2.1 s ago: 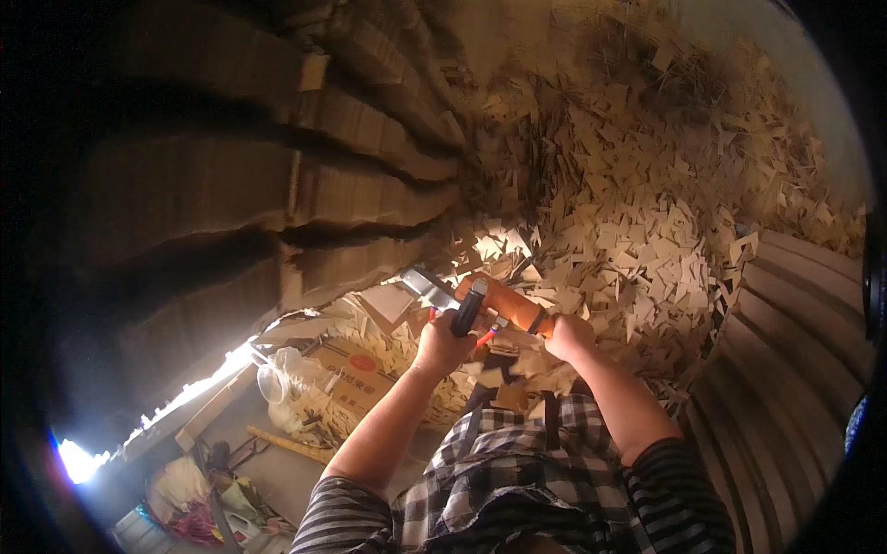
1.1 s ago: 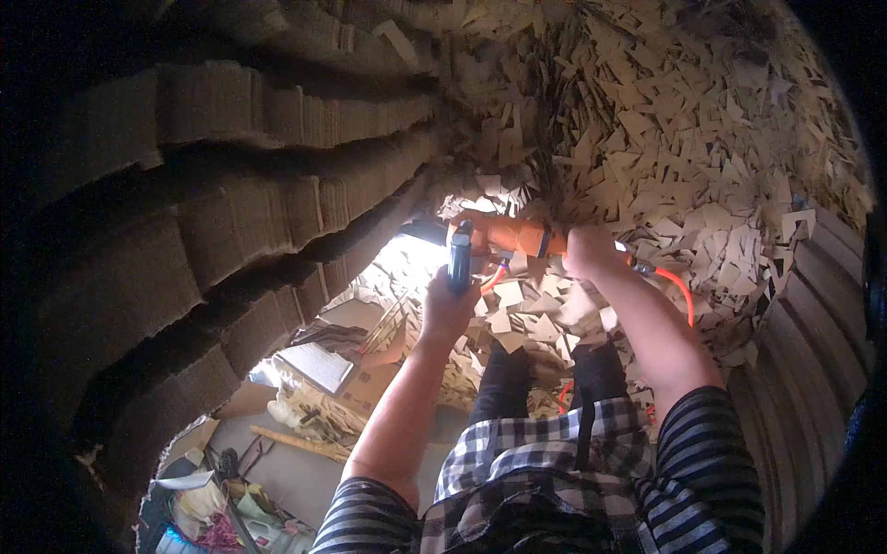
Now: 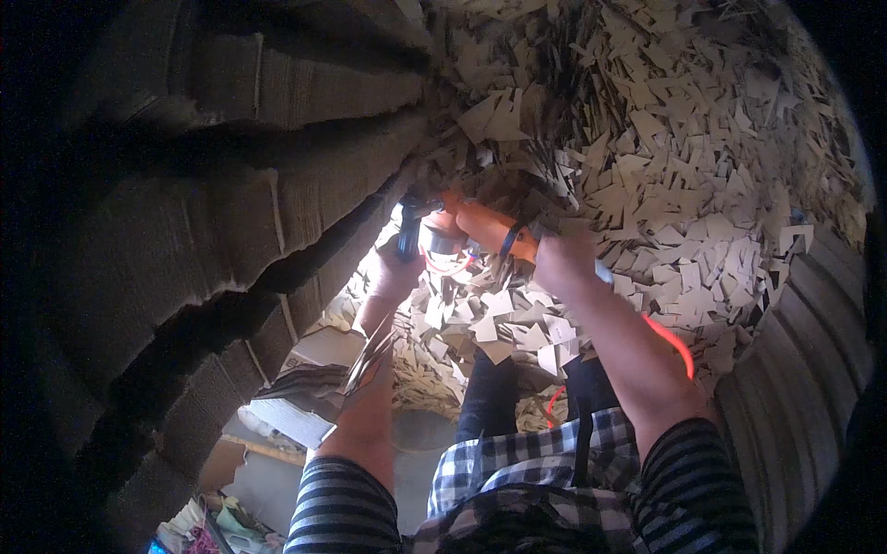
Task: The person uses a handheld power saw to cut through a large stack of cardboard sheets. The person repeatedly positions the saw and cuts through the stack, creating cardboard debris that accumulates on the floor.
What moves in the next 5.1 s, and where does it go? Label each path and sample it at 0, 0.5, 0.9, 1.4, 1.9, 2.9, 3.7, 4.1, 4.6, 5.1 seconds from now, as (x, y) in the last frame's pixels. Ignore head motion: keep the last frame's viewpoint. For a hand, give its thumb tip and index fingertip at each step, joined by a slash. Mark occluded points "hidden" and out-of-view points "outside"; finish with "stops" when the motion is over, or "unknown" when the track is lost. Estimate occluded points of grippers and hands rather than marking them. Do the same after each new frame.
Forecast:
orange handheld power saw: (464, 222) (514, 252) (468, 214) (547, 329) (397, 385) (316, 387) (322, 374) (312, 382) (317, 370) (351, 337)
left hand: (419, 256)/(413, 255) (474, 291)/(468, 279) (423, 256)/(418, 248) (508, 354)/(502, 336) (421, 393)/(404, 380) (345, 418)/(329, 388) (346, 402)/(340, 386) (347, 417)/(327, 384) (346, 400)/(335, 382) (364, 357)/(355, 352)
right hand: (544, 269)/(549, 260) (588, 300)/(593, 290) (538, 275)/(546, 266) (596, 393)/(608, 379) unknown

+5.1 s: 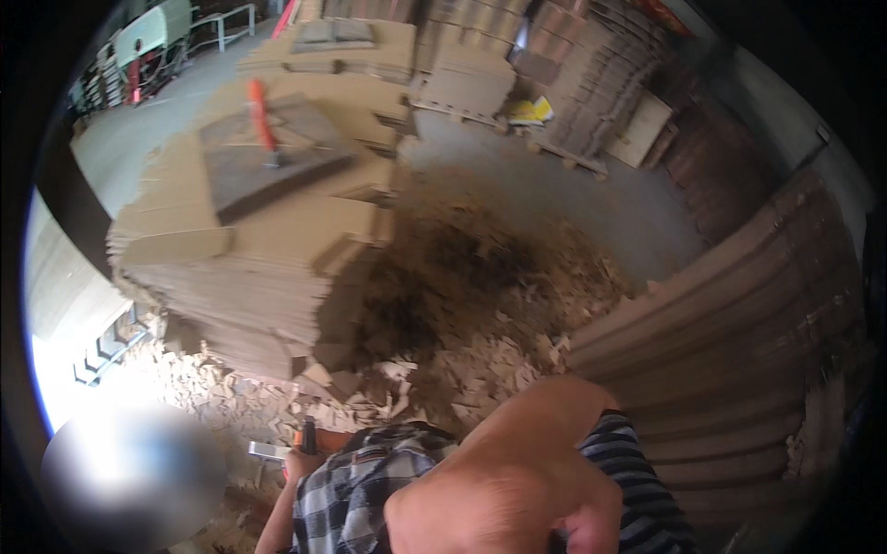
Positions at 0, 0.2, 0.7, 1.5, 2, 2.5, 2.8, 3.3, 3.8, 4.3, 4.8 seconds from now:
orange handheld power saw: (316, 442) (347, 439) (459, 386) (549, 284) (499, 200) (453, 111) (444, 99) (435, 111) (424, 115) (414, 127) (408, 145)
left hand: (325, 453)/(315, 457) (351, 452)/(342, 454) (466, 403)/(451, 389) (550, 274)/(546, 274) (512, 194)/(504, 192) (503, 107)/(488, 105) (490, 88)/(475, 87) (479, 103)/(464, 103) (468, 109)/(452, 106) (460, 118)/(443, 120) (453, 131)/(437, 134)

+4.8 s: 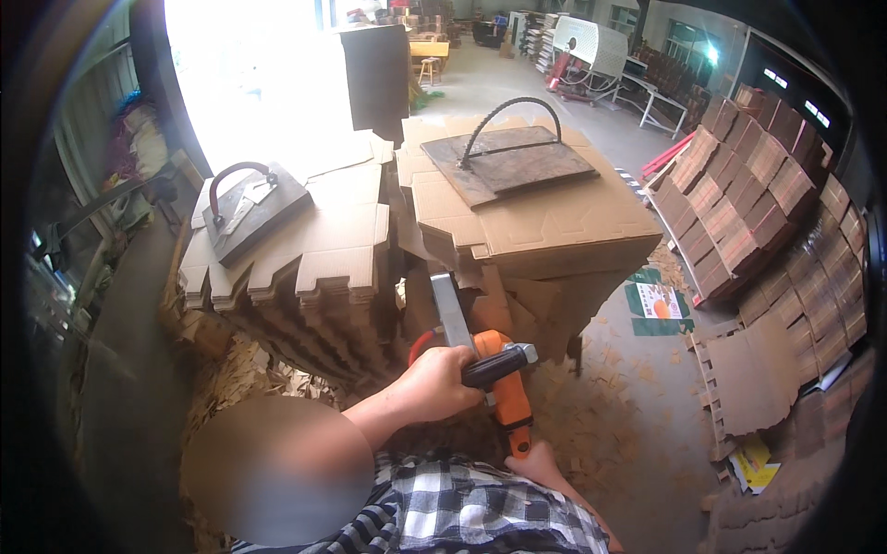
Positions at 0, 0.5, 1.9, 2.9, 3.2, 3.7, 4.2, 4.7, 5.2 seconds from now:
orange handheld power saw: (492, 356) (478, 362) (467, 384) (465, 416) (464, 398) (455, 429) (459, 404) (462, 417) (475, 425)
left hand: (476, 397)/(468, 378) (462, 395)/(459, 377) (449, 413)/(443, 395) (446, 436)/(443, 424) (447, 420)/(441, 405) (440, 446)/(434, 433) (440, 422)/(439, 408) (439, 425)/(437, 413) (453, 424)/(456, 410)
right hand: (507, 460)/(519, 458) (496, 459)/(504, 452) (485, 466)/(493, 463) (476, 488)/(484, 479) (480, 474)/(485, 468) (473, 495)/(479, 490) (471, 478)/(480, 472) (469, 479)/(477, 478) (479, 482)/(487, 481)

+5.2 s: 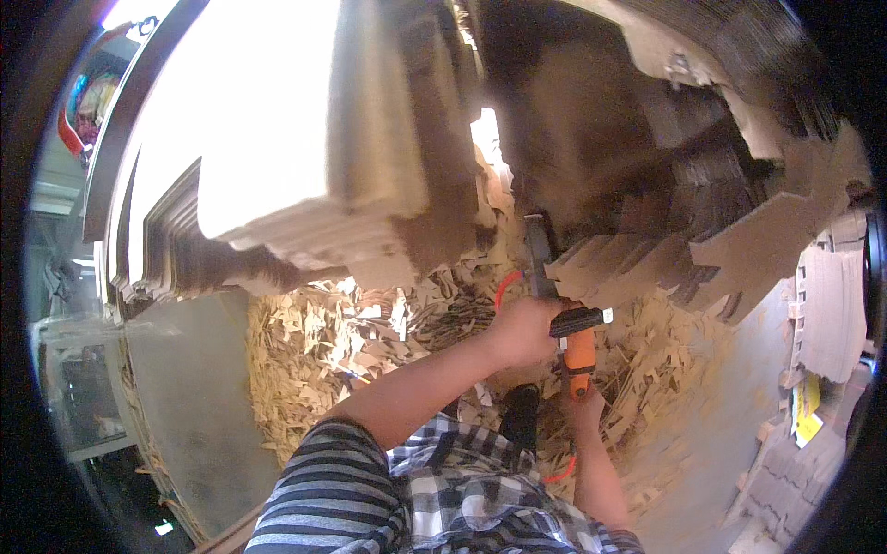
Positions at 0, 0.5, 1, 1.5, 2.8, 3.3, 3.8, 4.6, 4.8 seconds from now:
orange handheld power saw: (574, 324) (573, 320) (529, 304) (513, 287) (529, 352) (707, 336) (748, 290) (773, 306) (766, 307)
left hand: (553, 340)/(556, 316) (549, 329)/(564, 309) (496, 313)/(499, 293) (472, 287)/(471, 277) (505, 416)/(498, 392) (679, 534)/(700, 490) (761, 474)/(761, 421) (774, 500)/(788, 434) (767, 485)/(778, 424)
right hand: (569, 389)/(577, 385) (573, 391)/(580, 382) (533, 375)/(540, 370) (516, 360)/(520, 356) (534, 434)/(547, 426) (630, 418)/(640, 417) (654, 404)/(665, 398) (665, 430)/(673, 427) (663, 438)/(671, 434)

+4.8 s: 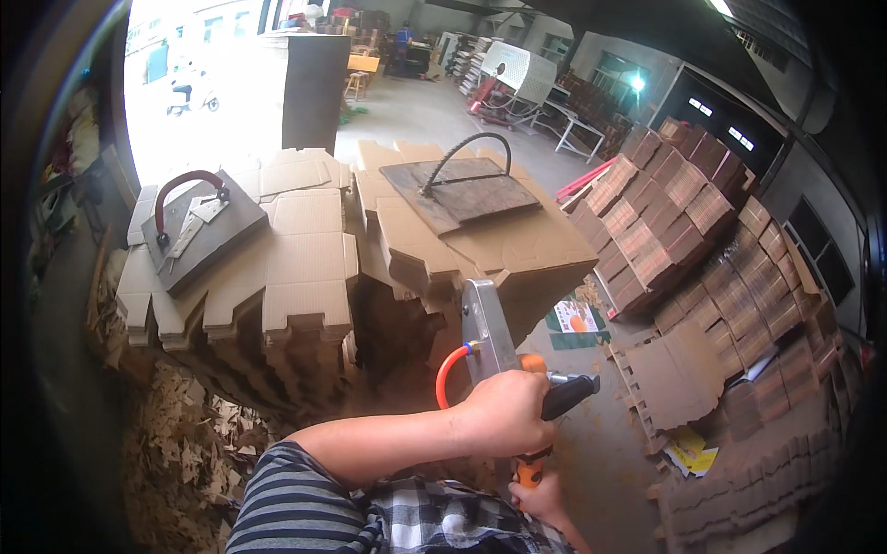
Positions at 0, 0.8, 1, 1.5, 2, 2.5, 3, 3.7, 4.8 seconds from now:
orange handheld power saw: (524, 374) (548, 360) (533, 372) (540, 361) (544, 363) (529, 366) (536, 387) (522, 406) (512, 417)
left hand: (546, 429)/(535, 406) (566, 401)/(555, 382) (555, 396)/(542, 381) (560, 384)/(549, 372) (570, 396)/(553, 384) (549, 385)/(531, 377) (571, 401)/(552, 392) (554, 401)/(536, 402) (534, 415)/(517, 415)
right hand: (509, 484)/(514, 481) (528, 480)/(535, 477) (521, 487)/(527, 484) (528, 479)/(534, 476) (528, 479)/(534, 475) (526, 478)/(529, 477) (538, 493)/(544, 491) (531, 499)/(539, 498) (511, 499)/(519, 499)

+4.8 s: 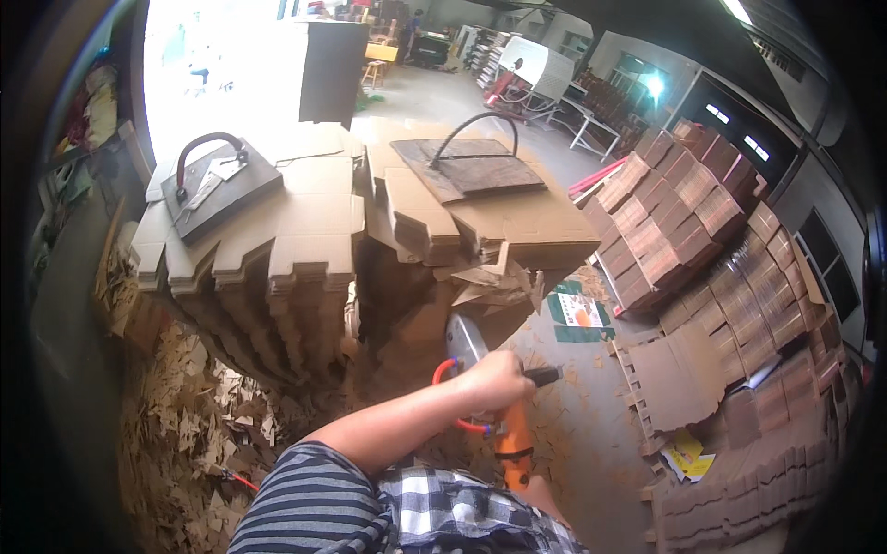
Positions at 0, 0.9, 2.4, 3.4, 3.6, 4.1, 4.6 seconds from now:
orange handheld power saw: (507, 395) (412, 423) (331, 444) (375, 440) (380, 429) (385, 431) (394, 423)
left hand: (529, 390)/(512, 391) (398, 428)/(396, 422) (324, 456)/(312, 445) (371, 451)/(361, 444) (375, 441)/(366, 434) (378, 445)/(363, 438) (389, 434)/(375, 427)
right hand: (501, 482)/(510, 483) (488, 410)/(488, 404) (574, 245)/(558, 252) (530, 264)/(547, 234) (527, 260)/(547, 226) (522, 262)/(549, 235) (527, 264)/(553, 246)

